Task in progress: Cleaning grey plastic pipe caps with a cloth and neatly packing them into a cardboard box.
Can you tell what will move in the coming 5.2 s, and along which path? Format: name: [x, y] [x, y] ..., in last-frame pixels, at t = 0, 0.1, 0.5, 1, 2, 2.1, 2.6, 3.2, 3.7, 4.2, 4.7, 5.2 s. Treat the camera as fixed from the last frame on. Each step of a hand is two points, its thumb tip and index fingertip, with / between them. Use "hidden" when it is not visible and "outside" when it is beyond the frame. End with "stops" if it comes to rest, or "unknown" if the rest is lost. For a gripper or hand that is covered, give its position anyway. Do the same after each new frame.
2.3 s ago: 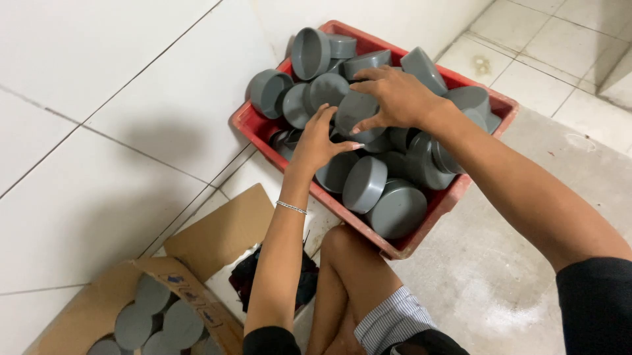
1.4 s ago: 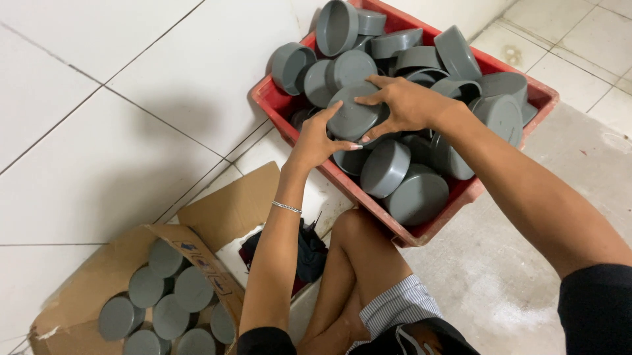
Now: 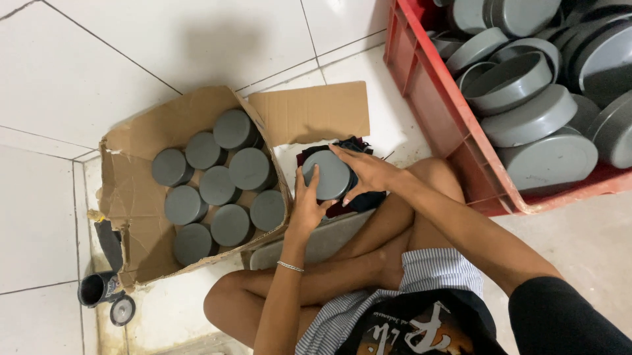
grey plastic pipe cap: [326, 175] [325, 176] [325, 186] [328, 186] [330, 181] stops
blue cloth rag: [363, 194] [363, 194] [354, 172] [357, 174] [358, 154] [363, 148] [357, 162] [352, 194] [345, 179] [356, 200] [340, 200] [333, 184]
left hand: [335, 200]/[314, 165] [333, 201]/[312, 168] [336, 209]/[315, 178] [339, 209]/[315, 180] [345, 203]/[321, 182] [343, 203]/[321, 183] [346, 204]/[317, 178] [340, 206]/[314, 178] stops
right hand: [345, 204]/[330, 148] [346, 210]/[332, 145] [358, 194]/[338, 167] [364, 178]/[353, 158] [364, 158]/[362, 137] [367, 145]/[375, 129] [353, 171]/[354, 148] [342, 187]/[340, 172] [335, 179]/[333, 169] [348, 209]/[340, 191] [334, 208]/[328, 191] [332, 193]/[325, 176]

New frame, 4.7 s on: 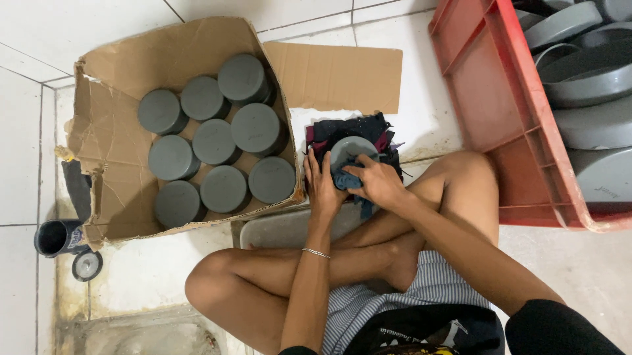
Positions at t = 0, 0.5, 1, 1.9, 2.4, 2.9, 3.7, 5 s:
blue cloth rag: [353, 181] [347, 163] [364, 151] [377, 160] [361, 158] [363, 171] [368, 178] [368, 182]
right hand: [349, 190]/[345, 169] [348, 173]/[344, 152] [365, 161]/[368, 145] [370, 168]/[376, 150] [358, 158]/[364, 138] [362, 188]/[355, 166] [363, 187]/[365, 172] [361, 191]/[365, 177]

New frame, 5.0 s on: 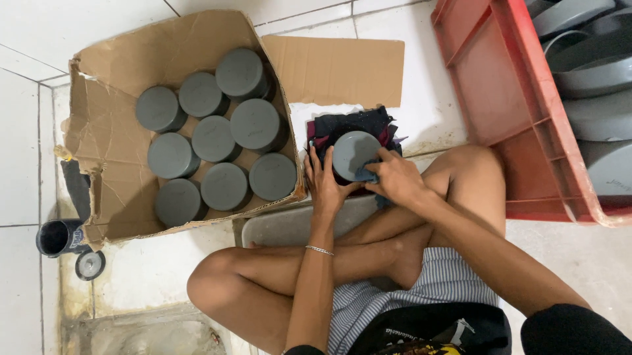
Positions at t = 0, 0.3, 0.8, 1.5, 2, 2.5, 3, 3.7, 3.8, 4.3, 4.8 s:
blue cloth rag: [370, 177] [356, 148] [361, 173] [368, 182] [344, 166] [359, 143] [374, 166] [373, 166] [370, 149] [374, 175] [361, 146]
right hand: [364, 186]/[368, 172] [355, 156]/[355, 139] [360, 182]/[360, 167] [365, 191]/[365, 177] [344, 173]/[346, 156] [362, 151]/[362, 133] [370, 180]/[378, 154] [369, 180]/[377, 154] [371, 163]/[378, 139] [370, 190]/[377, 165] [360, 158]/[365, 134]

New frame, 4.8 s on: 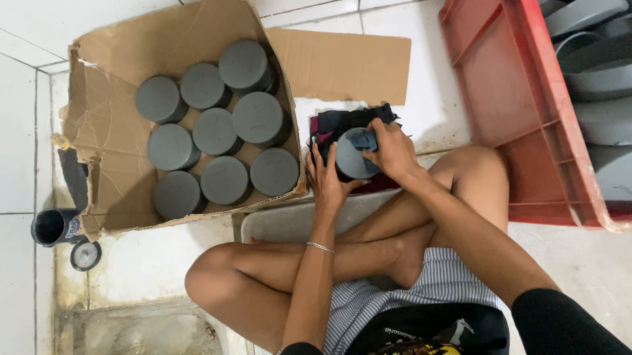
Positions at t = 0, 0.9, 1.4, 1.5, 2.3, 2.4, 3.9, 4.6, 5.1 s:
blue cloth rag: [366, 143] [351, 165] [341, 147] [339, 147] [341, 157] [348, 175] [356, 181] [349, 171] [359, 138]
left hand: [365, 183]/[334, 142] [355, 181]/[335, 144] [360, 182]/[333, 146] [362, 182]/[334, 147] [355, 180]/[333, 145] [347, 178]/[332, 143] [350, 180]/[333, 144] [352, 181]/[334, 144] [366, 184]/[334, 143]
right hand: [365, 156]/[371, 132] [353, 174]/[353, 157] [343, 152]/[341, 137] [343, 154]/[341, 138] [342, 169]/[343, 153] [346, 184]/[349, 169] [356, 190]/[356, 174] [347, 181]/[350, 169] [357, 149]/[362, 133]

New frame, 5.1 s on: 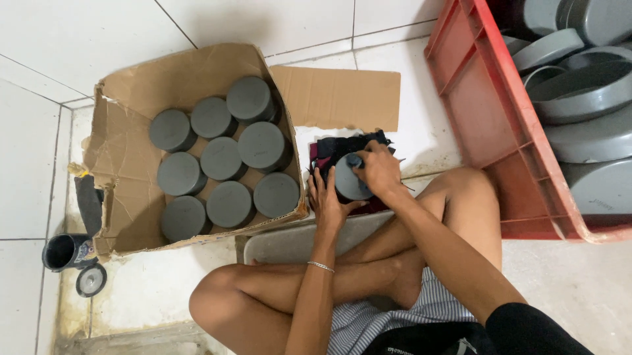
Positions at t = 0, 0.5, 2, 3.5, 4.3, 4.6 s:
blue cloth rag: [355, 162] [376, 188] [376, 177] [377, 191] [375, 184] [346, 169]
right hand: [354, 172]/[357, 157] [369, 196]/[376, 184] [373, 186]/[374, 173] [371, 196]/[373, 184] [370, 191]/[374, 177] [343, 179]/[344, 167]

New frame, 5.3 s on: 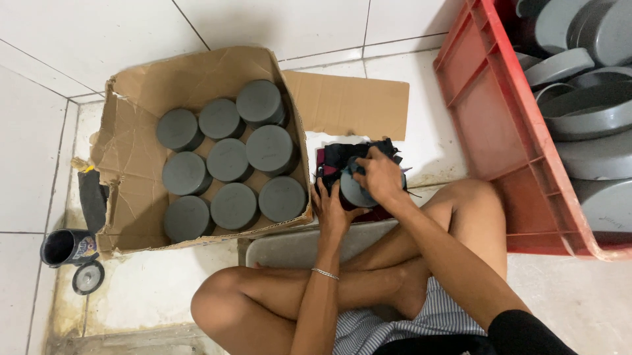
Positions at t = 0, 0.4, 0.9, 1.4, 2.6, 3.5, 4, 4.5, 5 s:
blue cloth rag: [357, 167] [380, 200] [347, 189] [371, 162] [379, 201] [383, 178] [366, 205] [353, 177] [379, 172]
right hand: [355, 179]/[357, 164] [375, 207]/[378, 195] [344, 200]/[346, 188] [366, 168]/[372, 157] [374, 210]/[376, 196] [380, 184]/[385, 172] [360, 216]/[363, 201] [350, 185]/[352, 174] [375, 177]/[380, 168]

